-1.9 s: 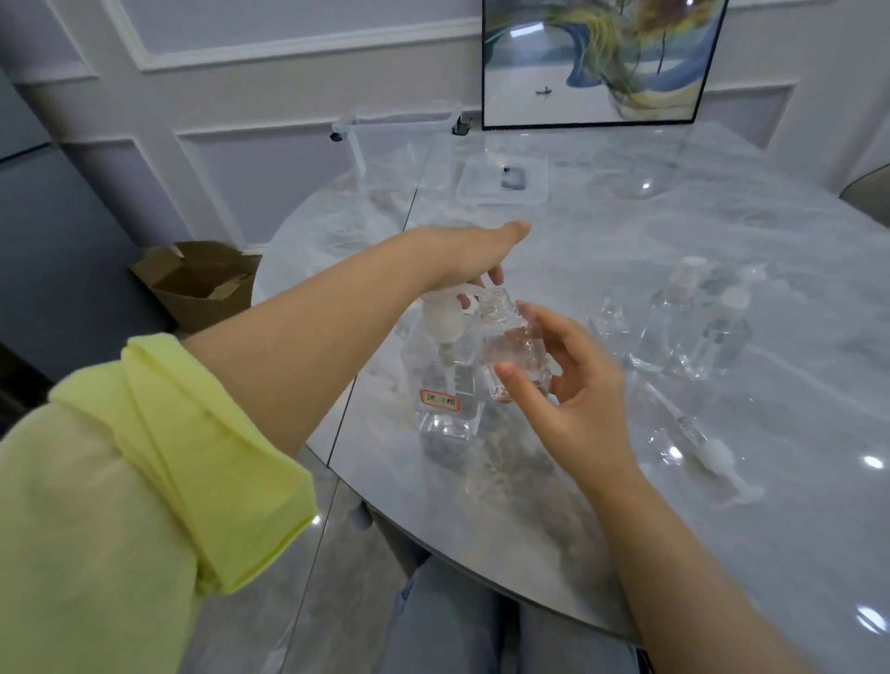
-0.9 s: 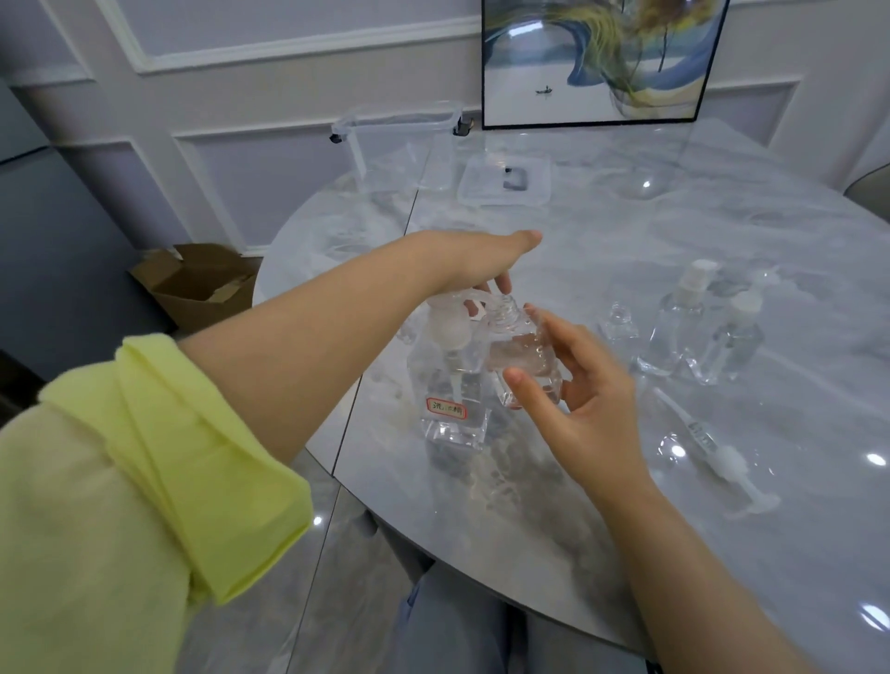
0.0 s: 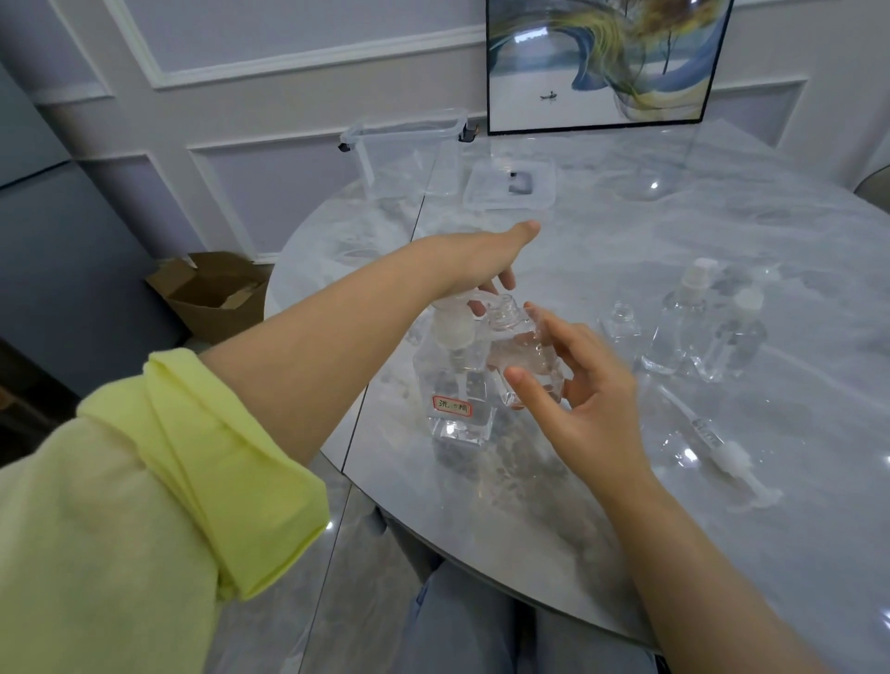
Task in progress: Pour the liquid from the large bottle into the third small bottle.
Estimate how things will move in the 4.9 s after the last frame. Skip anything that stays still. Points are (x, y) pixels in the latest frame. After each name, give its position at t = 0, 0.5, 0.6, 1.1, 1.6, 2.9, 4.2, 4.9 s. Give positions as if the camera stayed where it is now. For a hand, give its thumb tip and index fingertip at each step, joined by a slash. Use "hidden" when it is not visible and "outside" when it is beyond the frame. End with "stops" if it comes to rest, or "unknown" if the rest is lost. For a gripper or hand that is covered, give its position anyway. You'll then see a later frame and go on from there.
left hand: (536, 217)/(515, 287) (536, 217)/(514, 286) (536, 222)/(510, 291) (537, 222)/(513, 292) (543, 184)/(523, 246) (519, 193)/(500, 248) (531, 198)/(512, 260) (532, 207)/(511, 274)

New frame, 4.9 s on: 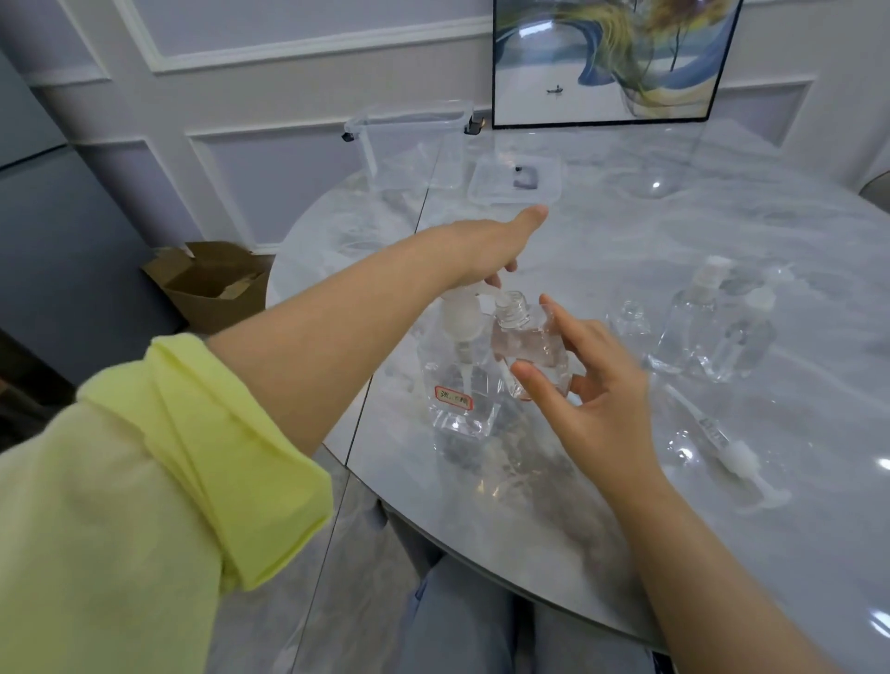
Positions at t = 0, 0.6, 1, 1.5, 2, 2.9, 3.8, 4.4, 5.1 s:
left hand: (544, 200)/(520, 269) (548, 200)/(523, 272) (548, 194)/(525, 263) (548, 198)/(521, 262) (541, 196)/(521, 267) (533, 213)/(515, 280) (539, 209)/(513, 267) (538, 211)/(514, 274) (535, 215)/(512, 275)

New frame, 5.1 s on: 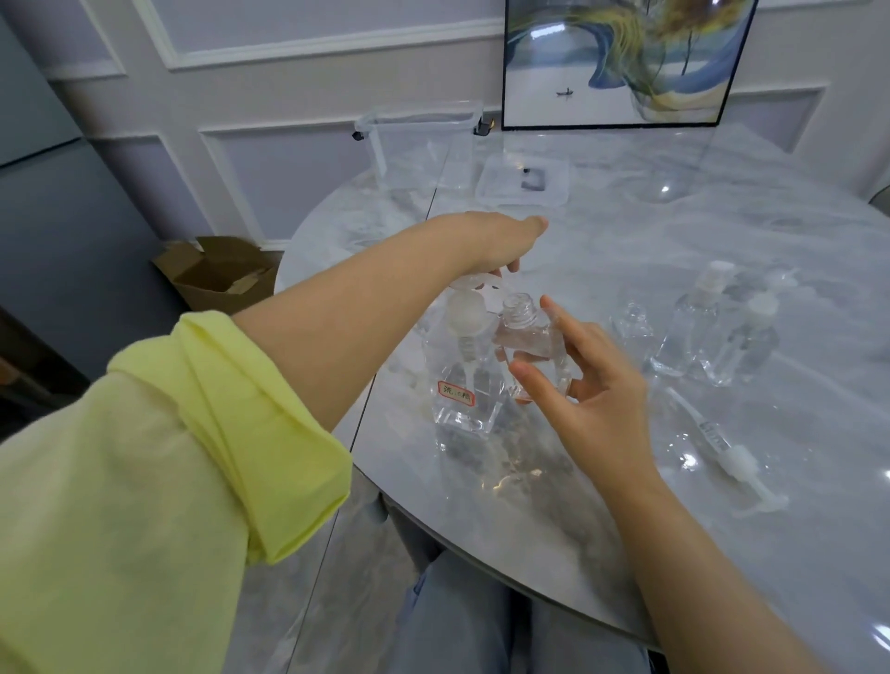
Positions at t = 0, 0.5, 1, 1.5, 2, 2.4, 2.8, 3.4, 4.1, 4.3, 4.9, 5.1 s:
left hand: (540, 216)/(517, 274) (534, 202)/(524, 266) (531, 202)/(517, 261) (523, 210)/(512, 271) (526, 207)/(511, 264) (530, 204)/(514, 260) (531, 210)/(516, 256) (535, 205)/(517, 250) (538, 209)/(522, 261) (541, 211)/(524, 268) stops

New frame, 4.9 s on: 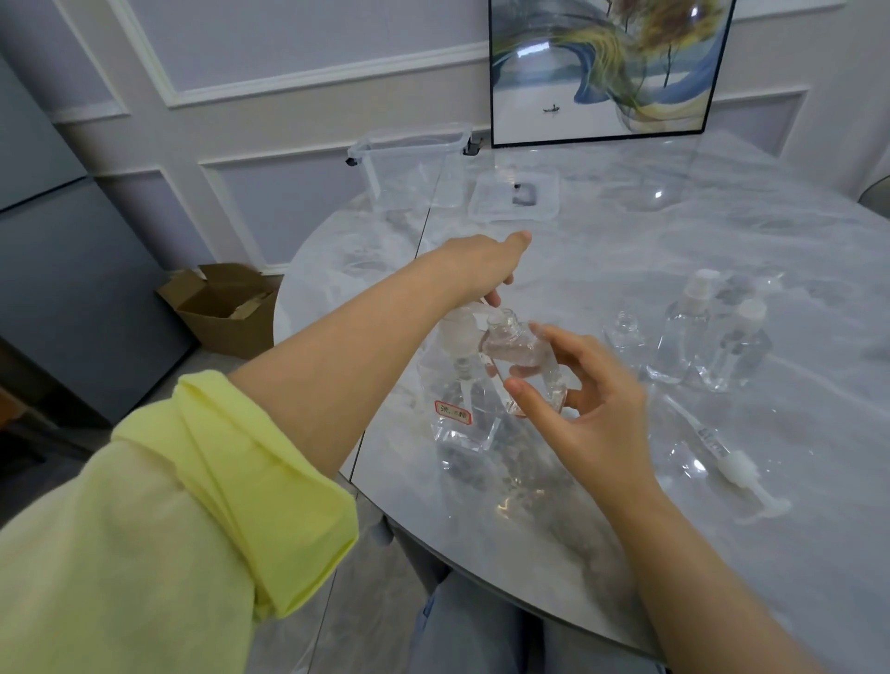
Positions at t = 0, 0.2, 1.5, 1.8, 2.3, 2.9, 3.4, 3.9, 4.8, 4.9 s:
left hand: (523, 228)/(511, 282) (523, 232)/(509, 286) (511, 233)/(505, 285) (514, 234)/(506, 287) (514, 236)/(502, 286) (520, 221)/(502, 257) (522, 228)/(504, 261) (522, 227)/(503, 261) (526, 233)/(508, 284) (528, 232)/(510, 282)

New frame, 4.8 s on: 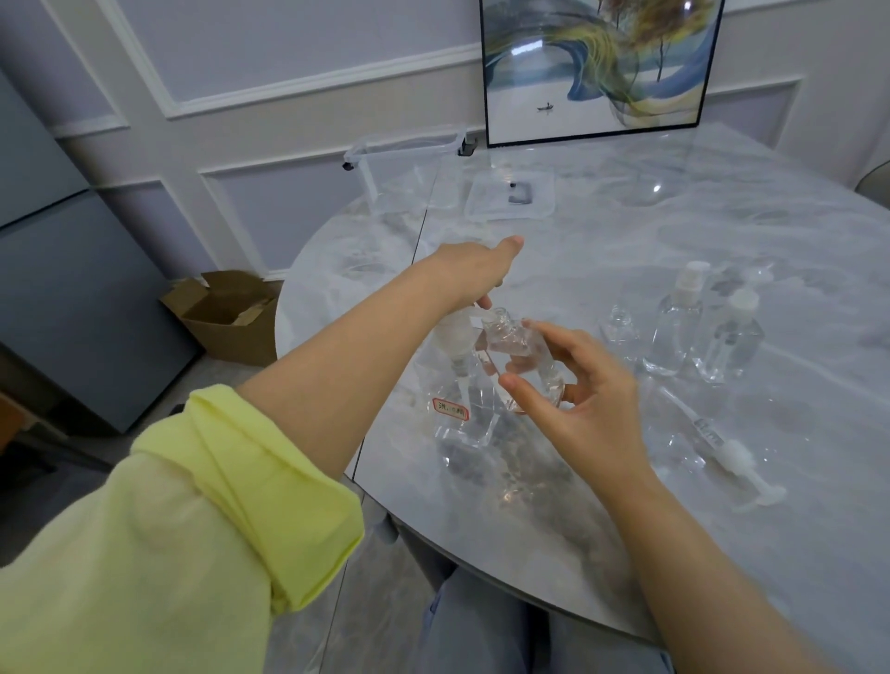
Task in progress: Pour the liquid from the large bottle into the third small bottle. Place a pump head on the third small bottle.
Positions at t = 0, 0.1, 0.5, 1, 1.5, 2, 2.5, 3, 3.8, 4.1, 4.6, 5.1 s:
small clear square bottle: (517, 363) (519, 362) (520, 360) (518, 360) (516, 361) (516, 362) (515, 361) (518, 359) (527, 359) (531, 361) (565, 393) (579, 448)
left hand: (518, 231)/(503, 282) (520, 230)/(505, 280) (521, 229)/(504, 277) (520, 228)/(506, 279) (518, 234)/(507, 289) (517, 238)/(508, 293) (521, 237)/(510, 288) (518, 233)/(514, 287) (455, 152)/(489, 222) (445, 185)/(470, 193) (481, 184)/(505, 184) (586, 335)/(614, 331)
right hand: (508, 374)/(529, 322) (510, 374)/(532, 321) (509, 372)/(530, 321) (509, 373)/(530, 323) (507, 375)/(528, 325) (508, 373)/(527, 326) (506, 375)/(525, 327) (508, 373)/(527, 328) (511, 373)/(537, 338) (513, 373)/(541, 344) (549, 408)/(577, 379) (560, 461)/(590, 423)

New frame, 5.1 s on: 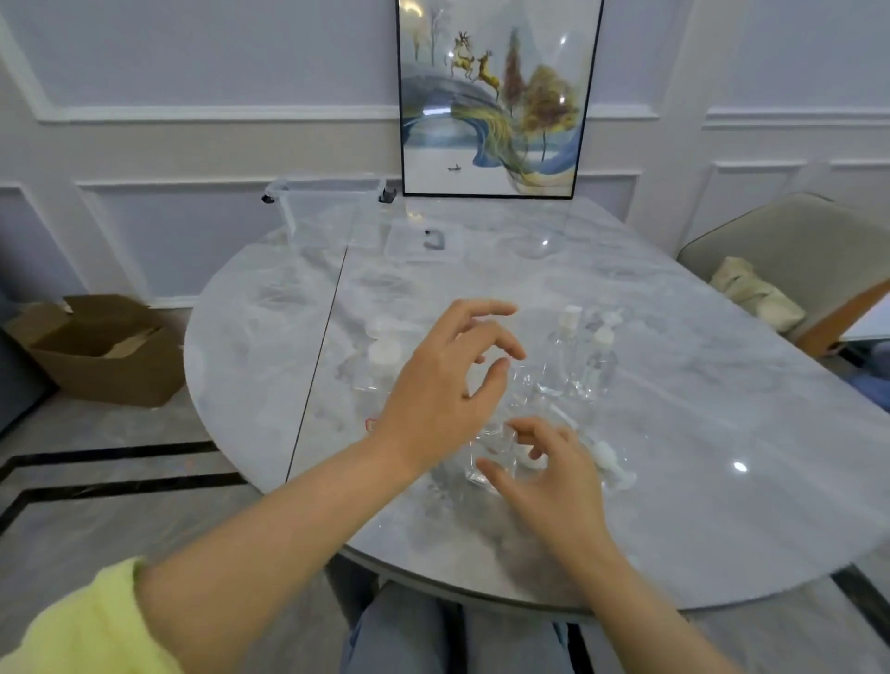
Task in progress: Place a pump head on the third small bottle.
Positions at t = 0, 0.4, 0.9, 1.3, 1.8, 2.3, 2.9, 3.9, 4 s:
small clear square bottle: (492, 453) (490, 450) (488, 450) (477, 443) (474, 446) stops
white pump head with tube: hidden (533, 456) (533, 456) (539, 444) (552, 405) (560, 359) (555, 371) (483, 408) (480, 411)
left hand: (497, 359)/(518, 356) (496, 451)/(488, 392) (516, 469)/(486, 410) (506, 467)/(470, 403) (497, 463)/(472, 426) (495, 458)/(473, 430) (493, 455)/(472, 429) stops
right hand: (478, 466)/(501, 432) (530, 489)/(549, 423) (524, 474)/(526, 435) (524, 454)/(526, 422) (541, 413)/(550, 393) (561, 368)/(560, 356) (555, 378)/(574, 346) (466, 432)/(477, 383) (457, 440)/(478, 373)

